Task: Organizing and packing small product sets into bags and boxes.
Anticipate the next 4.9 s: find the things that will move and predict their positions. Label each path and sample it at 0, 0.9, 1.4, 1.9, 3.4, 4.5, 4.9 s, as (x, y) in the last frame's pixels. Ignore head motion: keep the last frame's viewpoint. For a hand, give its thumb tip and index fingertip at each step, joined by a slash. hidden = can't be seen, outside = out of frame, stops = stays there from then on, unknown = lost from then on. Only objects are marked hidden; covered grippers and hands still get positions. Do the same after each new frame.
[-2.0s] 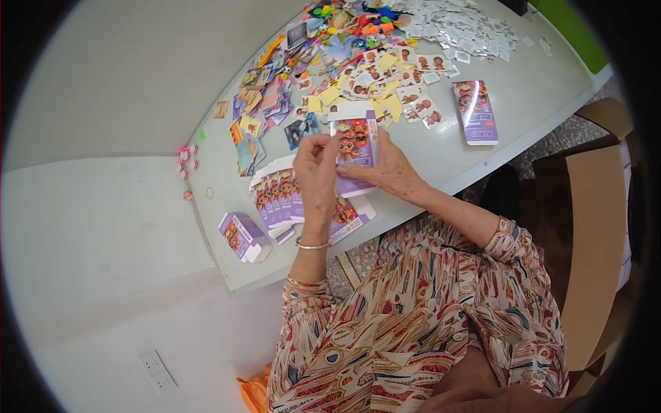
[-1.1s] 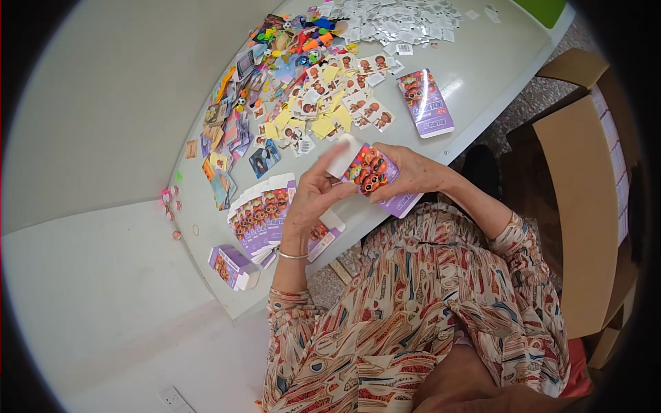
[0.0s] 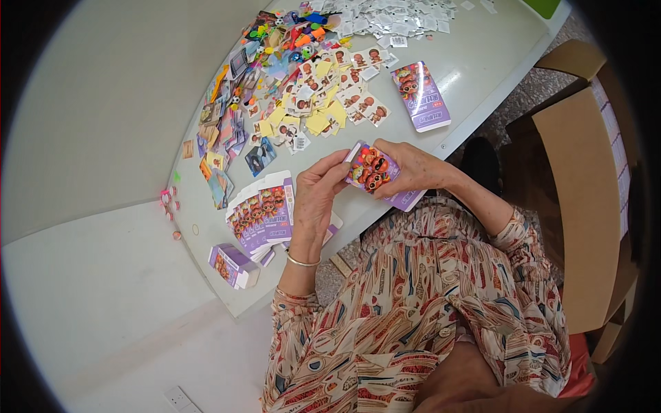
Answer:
purple cartoon product box: (384, 177) (401, 141) (392, 112) stops
purple cartoon product box: (327, 229) (327, 229) (317, 226) (340, 163) (370, 183) (375, 192) (374, 192)
left hand: (344, 164)/(348, 151) (311, 184)/(300, 160) (323, 219)/(307, 192) (310, 154)/(306, 154) (352, 189)/(343, 157) (348, 191)/(347, 175) (355, 184)/(354, 166)
right hand: (379, 197)/(377, 165) (388, 154)/(391, 109) (362, 213)/(359, 182) (331, 192)/(356, 127) (364, 203)/(370, 161) (368, 212)/(371, 171) (368, 210)/(370, 168)

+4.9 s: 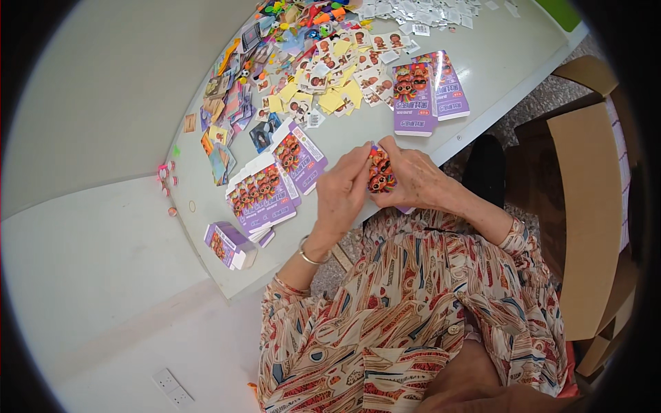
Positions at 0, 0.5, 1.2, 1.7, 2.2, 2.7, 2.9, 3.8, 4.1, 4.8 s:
purple cartoon product box: (386, 177) (399, 120) (385, 123) stops
purple cartoon product box: (299, 157) (300, 157) (344, 151) (353, 158) (372, 180) (374, 174) (374, 177) (325, 171) (338, 167) (338, 137)
dark blue picture card: (264, 132) (264, 132) (264, 132) (264, 132) (264, 132) (264, 132) (264, 132) (264, 132) (264, 132) (252, 120)
left hand: (368, 166)/(369, 148) (307, 168)/(279, 141) (325, 149)/(318, 144) (333, 164)/(309, 131) (345, 191)/(341, 146) (348, 173)/(341, 140) (335, 165)/(339, 149) (310, 167)/(318, 154) (285, 145)/(276, 133) (253, 125)/(247, 121)
right hand: (379, 194)/(384, 152) (388, 129)/(399, 76) (334, 185)/(355, 120) (344, 181)/(351, 128) (365, 203)/(362, 167) (364, 192)/(360, 153) (365, 193)/(359, 154) (363, 197)/(347, 124) (341, 198)/(341, 137) (348, 162)/(349, 113)

